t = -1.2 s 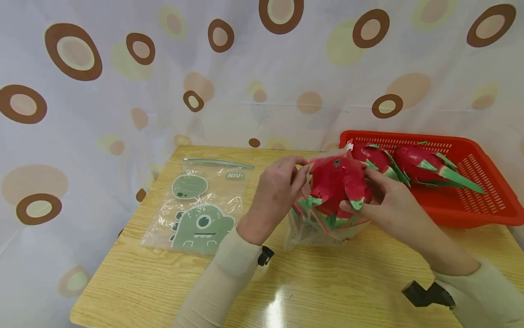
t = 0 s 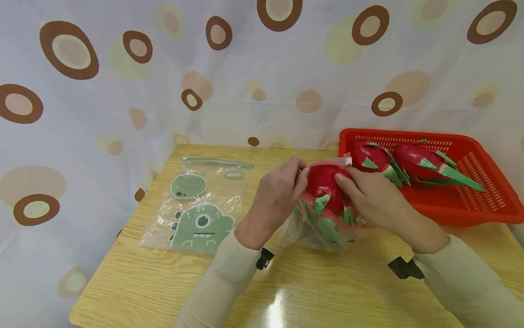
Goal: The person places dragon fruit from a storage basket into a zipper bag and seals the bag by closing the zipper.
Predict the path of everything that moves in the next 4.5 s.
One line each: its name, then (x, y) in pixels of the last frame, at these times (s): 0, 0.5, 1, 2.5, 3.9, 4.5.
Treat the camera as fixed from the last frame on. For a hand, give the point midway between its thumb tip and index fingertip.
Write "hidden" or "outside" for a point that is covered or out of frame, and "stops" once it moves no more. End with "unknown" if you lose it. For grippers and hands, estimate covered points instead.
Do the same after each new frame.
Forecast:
dragon fruit: (326, 191) (324, 189) (326, 187) (319, 188) (319, 187) (312, 180)
red-zipper bag with Mickey Mouse print: (320, 214) (324, 211) (324, 214) (319, 209) (314, 203) (305, 195)
left hand: (312, 172) (312, 171) (319, 171) (307, 165) (314, 225) (277, 206)
right hand: (338, 182) (338, 174) (328, 184) (339, 173) (342, 156) (354, 155)

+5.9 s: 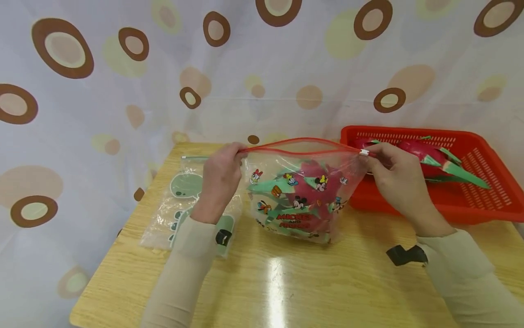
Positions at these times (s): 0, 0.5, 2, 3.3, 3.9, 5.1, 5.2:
dragon fruit: (316, 183) (316, 173) (295, 172) hidden (322, 176) (317, 177) (316, 178)
red-zipper bag with Mickey Mouse print: (300, 194) (300, 180) (283, 179) (282, 177) (287, 176) (306, 184) (305, 184)
left hand: (254, 152) (256, 148) (350, 163) (344, 158) (331, 159) (296, 161) (292, 161)
right hand: (363, 155) (359, 153) (347, 156) (347, 157) (351, 161) (358, 169) (358, 169)

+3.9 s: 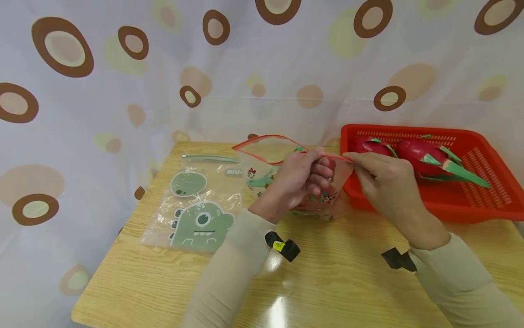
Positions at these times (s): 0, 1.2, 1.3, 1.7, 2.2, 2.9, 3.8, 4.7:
dragon fruit: (321, 175) (316, 176) (315, 177) (317, 177) (323, 176) (323, 174) (313, 170) (300, 165)
red-zipper bag with Mickey Mouse print: (287, 175) (305, 183) (304, 183) (305, 184) (308, 183) (310, 181) (302, 181) (294, 183)
left hand: (330, 158) (295, 160) (291, 160) (275, 156) (261, 158) (290, 185) (290, 193) (282, 177)
right hand: (350, 160) (357, 168) (357, 168) (367, 168) (376, 166) (377, 178) (327, 202) (322, 201)

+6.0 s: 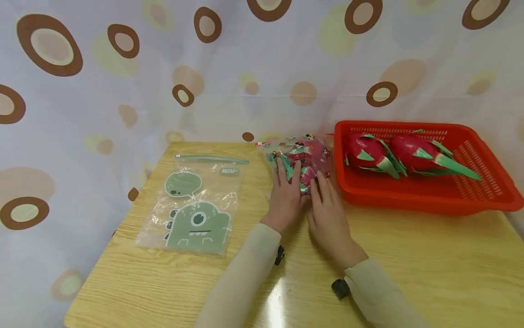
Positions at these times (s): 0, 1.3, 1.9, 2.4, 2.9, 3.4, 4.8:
green-zipper bag with dinosaur print: (194, 203) (194, 203) (194, 203) (197, 203) (195, 203) (203, 197) (255, 178)
left hand: (309, 178) (257, 173) (193, 185) (170, 201) (176, 200) (194, 186) (235, 209)
right hand: (314, 194) (311, 192) (262, 205) (243, 210) (240, 209) (250, 201) (290, 149)

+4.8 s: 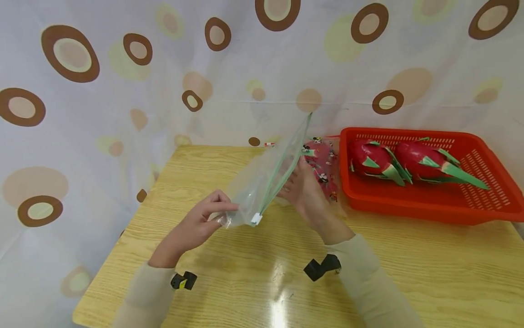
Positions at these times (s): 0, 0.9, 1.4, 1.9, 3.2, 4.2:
green-zipper bag with dinosaur print: (262, 182) (295, 210) (295, 220) (270, 220) (282, 216) (284, 217)
left hand: (241, 212) (287, 231) (290, 226) (309, 201) (280, 192) (274, 198)
right hand: (296, 154) (329, 183) (328, 196) (312, 198) (331, 198) (336, 195)

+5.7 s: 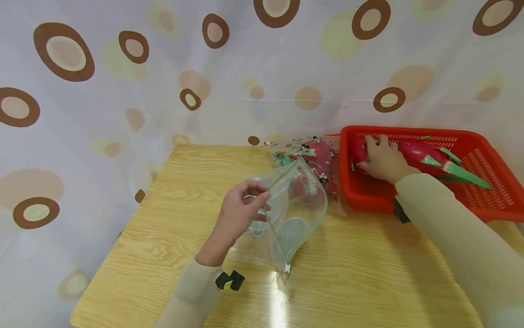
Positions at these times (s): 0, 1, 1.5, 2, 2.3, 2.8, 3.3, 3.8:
green-zipper bag with dinosaur print: (280, 217) (277, 218) (276, 219) (278, 220) (278, 220) (281, 222) (282, 225) (280, 233)
dragon fruit: (368, 154) (367, 156) (372, 153) (385, 141) (385, 131) (370, 132) (340, 156) (316, 187)
right hand: (365, 154) (367, 157) (375, 147) (390, 133) (397, 122) (391, 126) (363, 151) (337, 181)

